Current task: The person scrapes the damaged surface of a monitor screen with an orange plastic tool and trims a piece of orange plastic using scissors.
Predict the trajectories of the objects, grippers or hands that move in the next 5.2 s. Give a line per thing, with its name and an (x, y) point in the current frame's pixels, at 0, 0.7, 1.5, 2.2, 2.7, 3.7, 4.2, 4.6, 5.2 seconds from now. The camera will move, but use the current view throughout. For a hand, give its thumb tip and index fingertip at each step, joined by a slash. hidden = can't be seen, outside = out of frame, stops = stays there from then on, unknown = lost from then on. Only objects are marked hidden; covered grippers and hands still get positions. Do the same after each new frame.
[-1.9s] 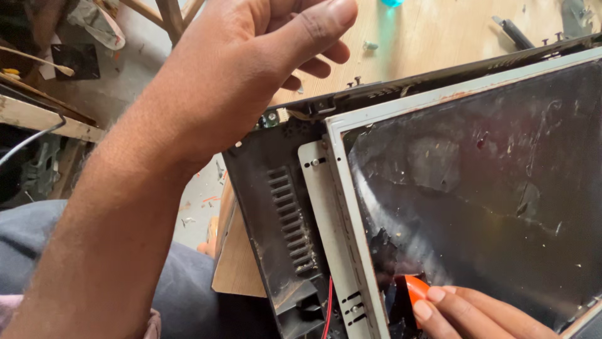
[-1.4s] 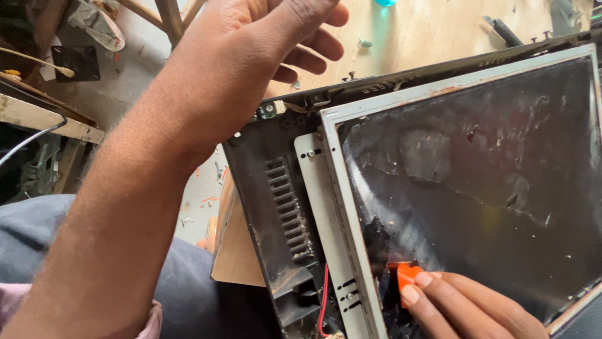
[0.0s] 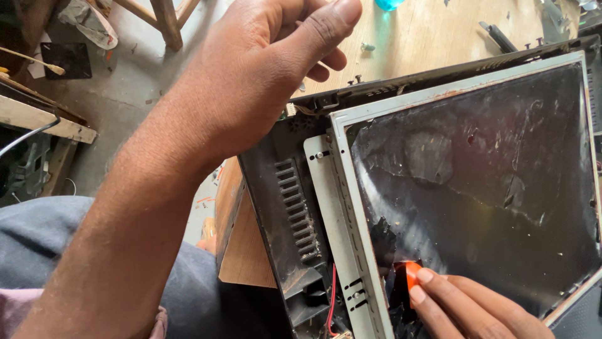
orange plastic scraper card: (412, 277) (411, 286) (411, 293) (412, 294) (408, 282) (420, 288) (428, 279) (421, 274) (431, 278)
left hand: (347, 13)/(352, 29) (360, 12)/(359, 29) (352, 12)/(354, 26) (352, 15)/(350, 34) (352, 8)/(348, 36) (346, 5)/(347, 36) (351, 10)/(342, 52) (357, 10)/(353, 41) (362, 13)/(350, 47)
right hand: (433, 305)/(422, 284) (421, 309)/(418, 288) (427, 311)/(418, 289) (428, 320)/(421, 295) (417, 301)/(409, 280) (427, 315)/(416, 288) (439, 308)/(424, 281) (433, 308)/(415, 276) (448, 310)/(445, 289)

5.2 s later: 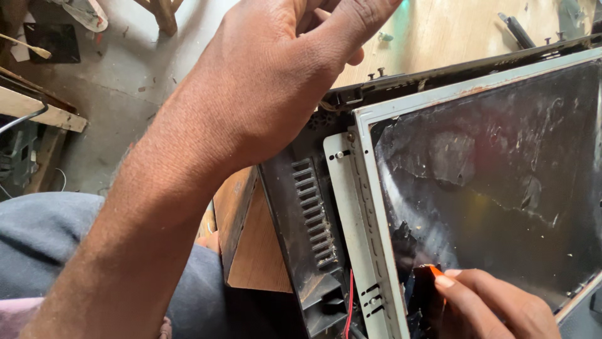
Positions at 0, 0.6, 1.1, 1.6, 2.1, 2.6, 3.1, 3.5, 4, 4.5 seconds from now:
orange plastic scraper card: (435, 272) (422, 280) (424, 283) (430, 272) (430, 263) (414, 304) (422, 288) (430, 271) (431, 260) (427, 265)
left hand: outside/(368, 33) outside/(373, 30) outside/(363, 36) outside/(361, 34) outside/(361, 22) outside/(366, 14) outside/(365, 23) outside/(350, 32) outside/(358, 29) outside/(356, 26)
right hand: (452, 303)/(451, 283) (437, 313)/(432, 286) (444, 317)/(435, 287) (442, 304)/(435, 273) (441, 306)/(439, 279) (418, 336)/(408, 315) (425, 316)/(425, 293) (438, 296)/(434, 275) (434, 282)/(435, 271) (437, 289)/(430, 273)

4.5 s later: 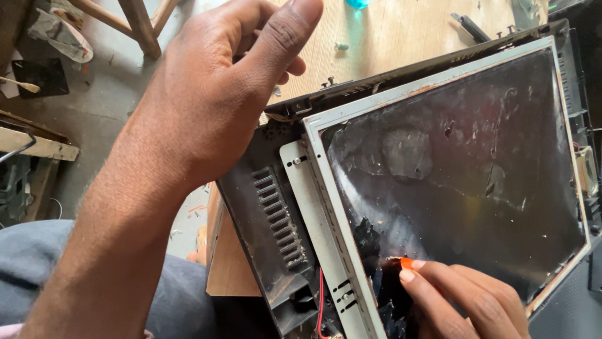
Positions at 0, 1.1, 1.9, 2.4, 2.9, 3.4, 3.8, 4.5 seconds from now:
orange plastic scraper card: (406, 264) (403, 261) (398, 258) (492, 255) (494, 277) (499, 278) (488, 286) (464, 253)
left hand: outside/(304, 50) outside/(302, 46) (305, 5)/(298, 49) (378, 170)/(359, 155) (399, 287)/(390, 273) (397, 276)/(392, 270) (393, 179)/(371, 184) outside
right hand: (418, 287)/(408, 271) (413, 278)/(405, 268) (415, 278)/(402, 266) (494, 262)/(513, 266) (487, 275)/(518, 277) (492, 275)/(517, 281) (477, 276)/(512, 278) (468, 237)/(483, 229)

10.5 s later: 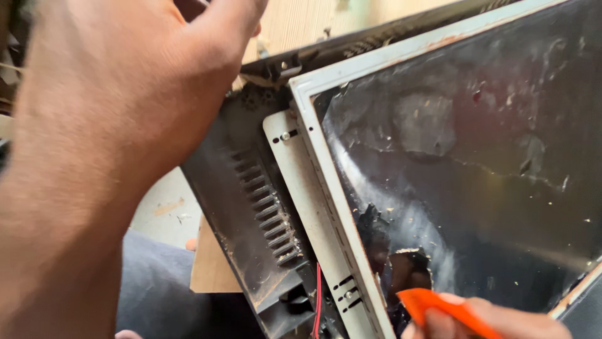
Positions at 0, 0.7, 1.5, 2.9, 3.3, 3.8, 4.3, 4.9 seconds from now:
orange plastic scraper card: (440, 309) (459, 275) (574, 293) (508, 331) (489, 272) (510, 280) (534, 289) (525, 290)
right hand: (442, 308)/(443, 320) (498, 294)/(445, 253) (572, 316)/(597, 281) outside/(537, 314) (517, 275)/(523, 258) outside/(567, 267) outside outside

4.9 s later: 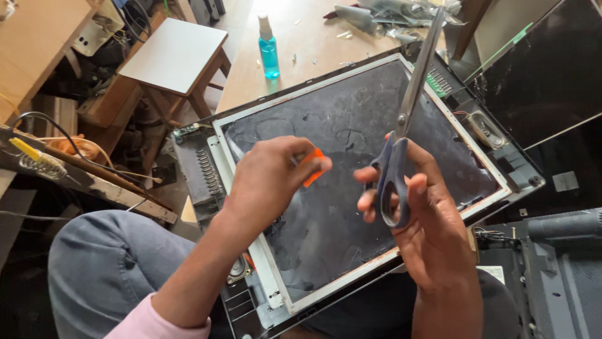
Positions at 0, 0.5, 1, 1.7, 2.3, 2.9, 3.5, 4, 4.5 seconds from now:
orange plastic scraper card: (314, 168) (315, 116) (299, 129) (161, 167) (80, 190) (86, 216) (98, 225) (114, 191) (126, 168)
gray-handled scissors: (400, 137) (378, 172) (325, 191) (211, 221) (158, 239) (144, 247) (161, 247) (351, 158) (390, 138)
thin orange plastic strip: hidden hidden hidden hidden hidden hidden (154, 215) (207, 200) (159, 155)
left hand: (326, 169)/(311, 162) (312, 115)/(309, 112) (292, 121)/(291, 122) (148, 161)/(159, 158) (58, 187)/(77, 182) (66, 210)/(87, 203) (81, 220)/(95, 205) (195, 196)/(188, 193) (149, 163)/(142, 165)
right hand: (425, 180)/(393, 141) (377, 227)/(368, 168) (317, 257)/(312, 205) (189, 296)/(206, 238) (137, 304)/(160, 270) (124, 320)/(160, 279) (138, 328)/(167, 273) (331, 197)/(362, 157) (371, 173)/(399, 149)

